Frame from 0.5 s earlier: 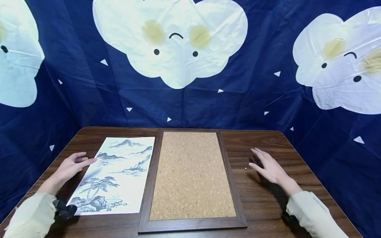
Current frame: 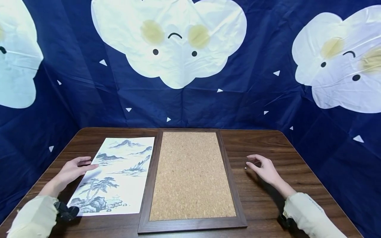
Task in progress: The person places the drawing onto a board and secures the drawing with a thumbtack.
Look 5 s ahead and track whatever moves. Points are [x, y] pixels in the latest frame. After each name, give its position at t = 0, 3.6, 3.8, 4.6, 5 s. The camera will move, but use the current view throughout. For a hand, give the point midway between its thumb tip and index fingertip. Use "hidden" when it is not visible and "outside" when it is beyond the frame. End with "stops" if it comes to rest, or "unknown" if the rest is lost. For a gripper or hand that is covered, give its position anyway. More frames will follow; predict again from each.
ink landscape drawing on white paper: [116, 173] hidden [150, 146] [188, 168] [191, 172]
small metal thumbtack: [245, 168] [245, 167] [243, 165] [237, 163] [237, 163]
right hand: [243, 161] [242, 167] [240, 165] [233, 162] [233, 163]

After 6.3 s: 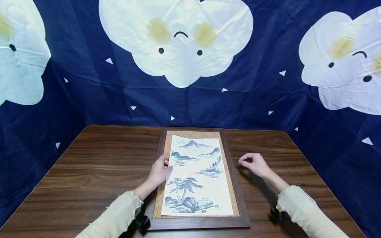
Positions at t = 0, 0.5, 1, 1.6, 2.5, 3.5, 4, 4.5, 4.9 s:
small metal thumbtack: [239, 163] [240, 162] [232, 162] [225, 160] [214, 155] [209, 143] [202, 140] [198, 139] [198, 140]
left hand: [165, 163] [158, 161] [149, 160] [150, 166] stops
right hand: [235, 163] [235, 162] [229, 161] [221, 161] [210, 156] [204, 145] [197, 141] [193, 140] [193, 140]

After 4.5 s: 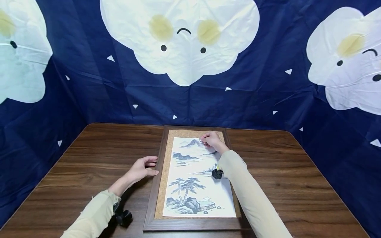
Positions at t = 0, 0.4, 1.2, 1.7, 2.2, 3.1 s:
right hand: [195, 140] [195, 139] [197, 139] [197, 139] [198, 139] [239, 146]

